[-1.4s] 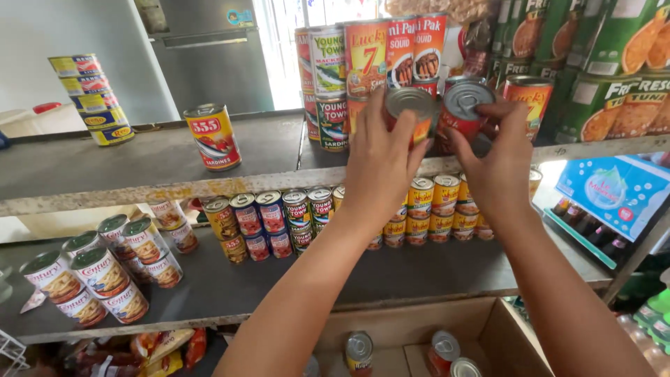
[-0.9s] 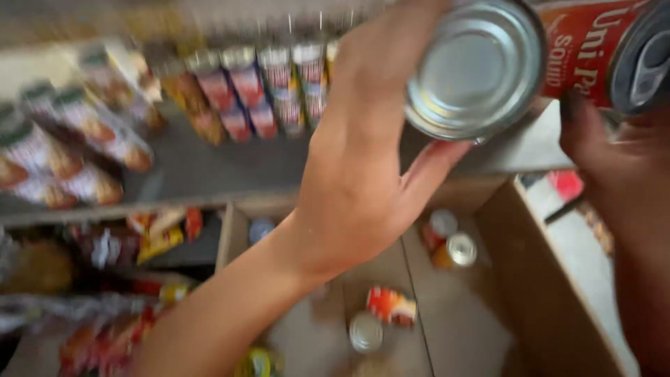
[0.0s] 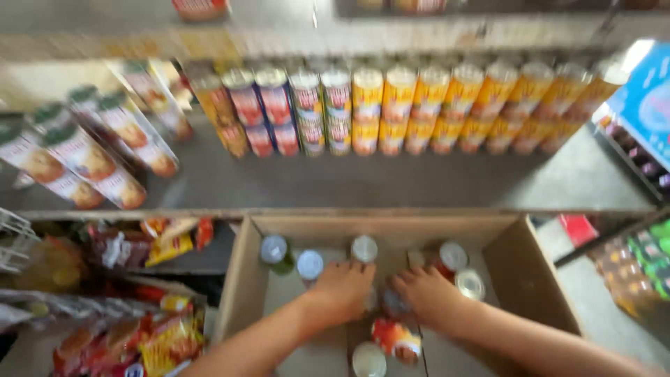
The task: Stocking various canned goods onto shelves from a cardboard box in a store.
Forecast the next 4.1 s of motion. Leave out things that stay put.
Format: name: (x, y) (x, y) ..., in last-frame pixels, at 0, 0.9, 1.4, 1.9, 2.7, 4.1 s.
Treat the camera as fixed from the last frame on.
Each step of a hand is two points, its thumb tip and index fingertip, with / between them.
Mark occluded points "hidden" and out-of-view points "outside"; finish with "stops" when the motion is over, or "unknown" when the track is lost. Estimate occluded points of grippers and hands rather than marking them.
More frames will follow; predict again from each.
orange Lucky 7 can: hidden outside outside (600, 218) (438, 315) (473, 339)
red pull-tab can: hidden outside outside (550, 157) (411, 262) (415, 297)
left hand: (364, 299)/(368, 270) outside outside (562, 200)/(538, 122) (409, 275)/(410, 246) outside
right hand: (401, 321)/(392, 279) outside (655, 2)/outside (600, 261)/(609, 208) (449, 340)/(442, 305) outside

